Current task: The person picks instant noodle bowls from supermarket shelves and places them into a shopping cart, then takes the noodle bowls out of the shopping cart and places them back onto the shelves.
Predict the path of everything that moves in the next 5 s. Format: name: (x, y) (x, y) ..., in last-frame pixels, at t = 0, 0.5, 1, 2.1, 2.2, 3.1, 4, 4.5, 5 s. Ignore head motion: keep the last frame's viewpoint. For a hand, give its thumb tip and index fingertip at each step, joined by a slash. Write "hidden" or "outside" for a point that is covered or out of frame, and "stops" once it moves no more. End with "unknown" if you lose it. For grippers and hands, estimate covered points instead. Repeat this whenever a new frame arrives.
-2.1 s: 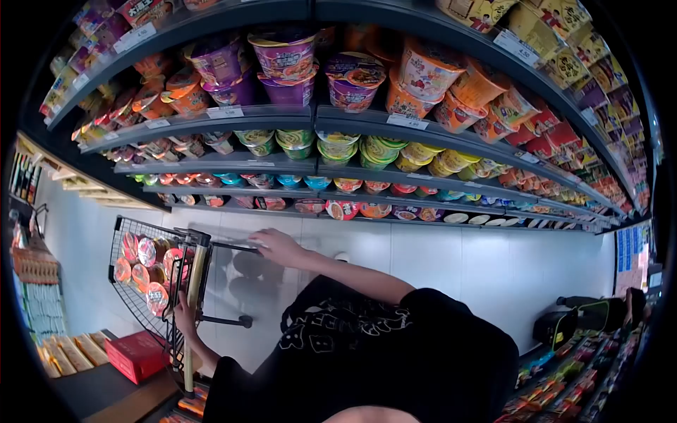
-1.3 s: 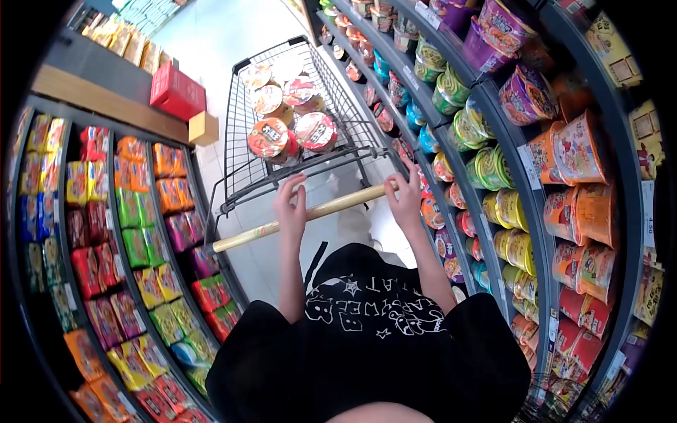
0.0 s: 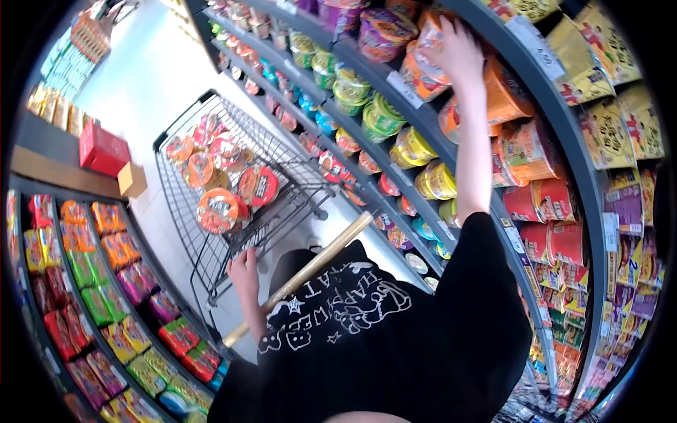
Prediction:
wire shopping cart: (238, 190) (231, 201) (225, 213) (232, 232) (233, 237) (271, 253) (281, 298) (258, 269) (231, 229)
orange tomato noodle bowl: (439, 44) (388, 54) (259, 171) (269, 205) stops
pale yellow chicken noodle bowl: hidden hidden hidden (603, 38) (603, 38) hidden (342, 317) (199, 251) (217, 178)
left hand: (251, 249)/(255, 251) (250, 249)/(256, 259) (262, 269)/(263, 277) (261, 295)/(262, 292) (261, 298)/(263, 296) (283, 309)/(283, 303) (316, 324)/(308, 302) (194, 250)/(190, 250) (224, 184)/(214, 179)
right hand: (426, 44)/(445, 16) (390, 68)/(389, 30) (250, 190)/(239, 173) (269, 283)/(267, 270) (275, 291)/(269, 278) unknown

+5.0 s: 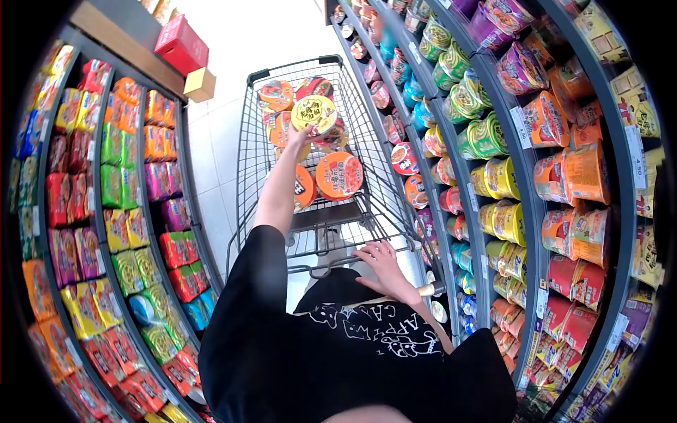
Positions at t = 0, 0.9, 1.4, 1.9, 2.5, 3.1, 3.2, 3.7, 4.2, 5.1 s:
wire shopping cart: (317, 169) (287, 145) (298, 150) (298, 150) (298, 150) (299, 137) (302, 133) (304, 124) (305, 111) (281, 75)
orange tomato noodle bowl: (338, 176) (338, 176) (337, 153) (318, 165) (284, 160) (275, 141) stops
pale yellow chicken noodle bowl: (313, 115) (303, 83) stops
orange noodle bowl with bold black lettering: (301, 187) (269, 154) (257, 132) (264, 98) (260, 83) stops
left hand: (312, 125)/(303, 115) (287, 173)/(267, 148) (262, 142)/(260, 149) (267, 107)/(268, 113) (273, 170)/(270, 164) (296, 201)/(294, 202) (295, 199)/(293, 202) (300, 187)/(300, 182) (320, 170)/(319, 164) (310, 127)/(306, 131)
right hand: (360, 278)/(357, 253) (340, 236)/(339, 216) (343, 155)/(364, 156) (325, 159)/(327, 161) (285, 166)/(289, 172) (334, 220)/(340, 196) (341, 225)/(346, 202) (353, 207)/(355, 197) (364, 183)/(367, 173) (352, 140)/(352, 132)

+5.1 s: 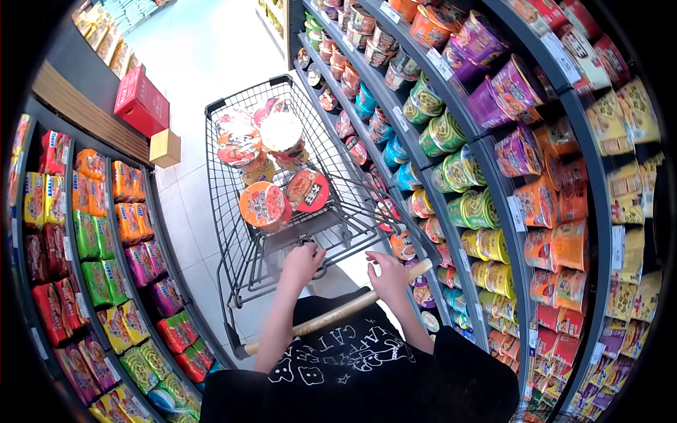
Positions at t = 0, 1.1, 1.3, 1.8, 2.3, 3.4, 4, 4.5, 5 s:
wire shopping cart: (280, 190) (272, 142) (267, 141) (259, 142) (258, 142) (275, 142) (269, 132) (250, 99) (233, 69)
green noodle bowl: (447, 131) (444, 136) (445, 138) (382, 132) (286, 153) (273, 156) stops
left hand: (324, 251)/(316, 249) (295, 204)/(292, 207) (291, 200)/(288, 206) (287, 195)/(283, 199) (283, 193)/(279, 197) (284, 194)/(280, 199) (282, 193)/(279, 199) (263, 153)/(262, 160) (245, 112)/(241, 118)
right hand: (371, 265)/(369, 255) (449, 123)/(428, 127) (461, 131)/(441, 128) (379, 125)/(371, 134) (285, 143)/(286, 152) (302, 193)/(307, 184) (303, 188)/(306, 179) (349, 78)/(347, 82) (418, 64)/(402, 70)

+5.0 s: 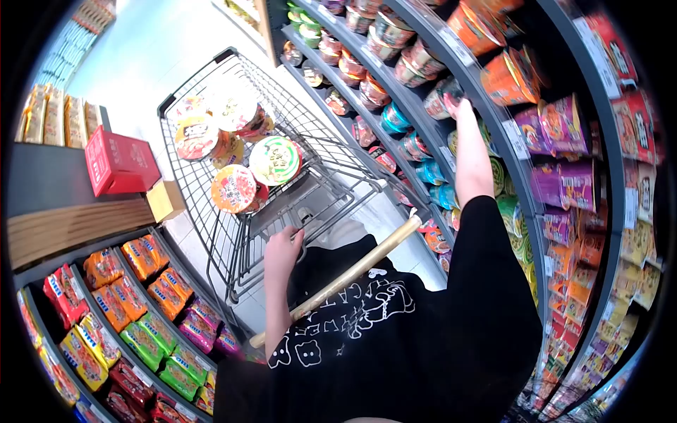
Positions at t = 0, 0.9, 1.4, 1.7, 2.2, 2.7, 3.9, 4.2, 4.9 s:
wire shopping cart: (254, 169) (234, 167) (238, 182) (236, 179) (242, 176) (265, 201) (382, 296) (406, 328) (405, 345)
white-lidded patterned noodle bowl: (445, 96) (258, 60) (217, 84) (215, 91) (226, 92) stops
left hand: (302, 231)/(296, 233) (293, 229)/(287, 235) (302, 248)/(296, 251) (301, 249)/(295, 252) (293, 243)/(292, 245) (303, 251)/(302, 252) (385, 332)/(380, 327) (426, 350)/(422, 342) (425, 359)/(427, 351)
right hand: (467, 89)/(446, 93) (266, 75)/(266, 61) (227, 80)/(240, 68) (226, 90)/(236, 78) (294, 214)/(292, 197) (320, 245)/(319, 238) (391, 320)/(393, 316) (413, 334)/(412, 328) (526, 266)/(514, 265)

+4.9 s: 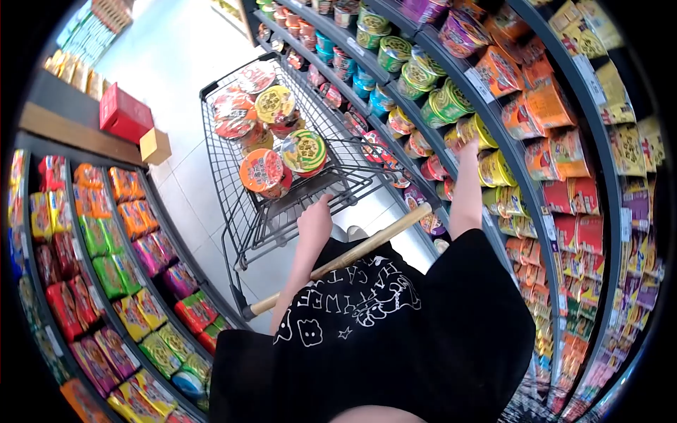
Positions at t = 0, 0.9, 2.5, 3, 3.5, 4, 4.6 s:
wire shopping cart: (280, 157) (289, 170) (270, 119) (257, 83) (244, 64) (248, 37) (240, 104)
orange tomato noodle bowl: (261, 170) (261, 170) (261, 170) (261, 170) (261, 170) (231, 101) (221, 67)
green noodle bowl: (304, 151) (304, 151) (361, 48) (390, 35) (390, 44) stops
left hand: (325, 208)/(328, 197) (347, 215)/(345, 203) (315, 181)/(313, 168) (298, 136)/(295, 129) (288, 98)/(285, 97) (222, 99)/(211, 115) (218, 71)/(209, 72)
right hand: (477, 130)/(462, 136) (485, 130)/(468, 129) (368, 51)/(370, 55) (395, 31)/(399, 43) (402, 35)/(396, 40) (289, 74)/(284, 61) (278, 47)/(278, 32)

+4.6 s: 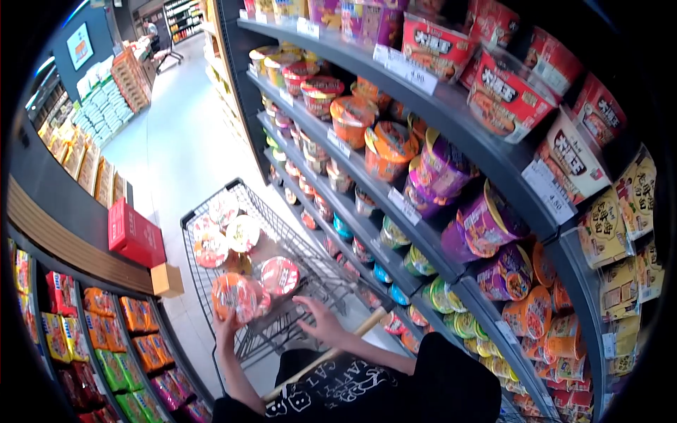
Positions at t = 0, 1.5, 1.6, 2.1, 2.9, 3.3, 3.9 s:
wire shopping cart: (254, 275) (254, 275) (254, 275) (171, 206) (183, 202) (184, 197) (199, 210)
orange tomato noodle bowl: (234, 297) (213, 238) (207, 235) (189, 239) (199, 246) stops
pale yellow chicken noodle bowl: (242, 234) (242, 234) (242, 234) (242, 234) (190, 177) (194, 179) (184, 211)
left hand: (233, 309)/(221, 300) (184, 239)/(182, 229) (180, 236)/(180, 228) (183, 243)/(182, 243) (205, 194)/(210, 200) (206, 200)/(210, 203) (184, 246)/(191, 242)
right hand: (300, 321)/(297, 298) (212, 264)/(223, 236) (209, 262)/(220, 225) (190, 254)/(191, 250) (196, 258)/(204, 261) (197, 253)/(200, 245) (204, 262)/(231, 208)

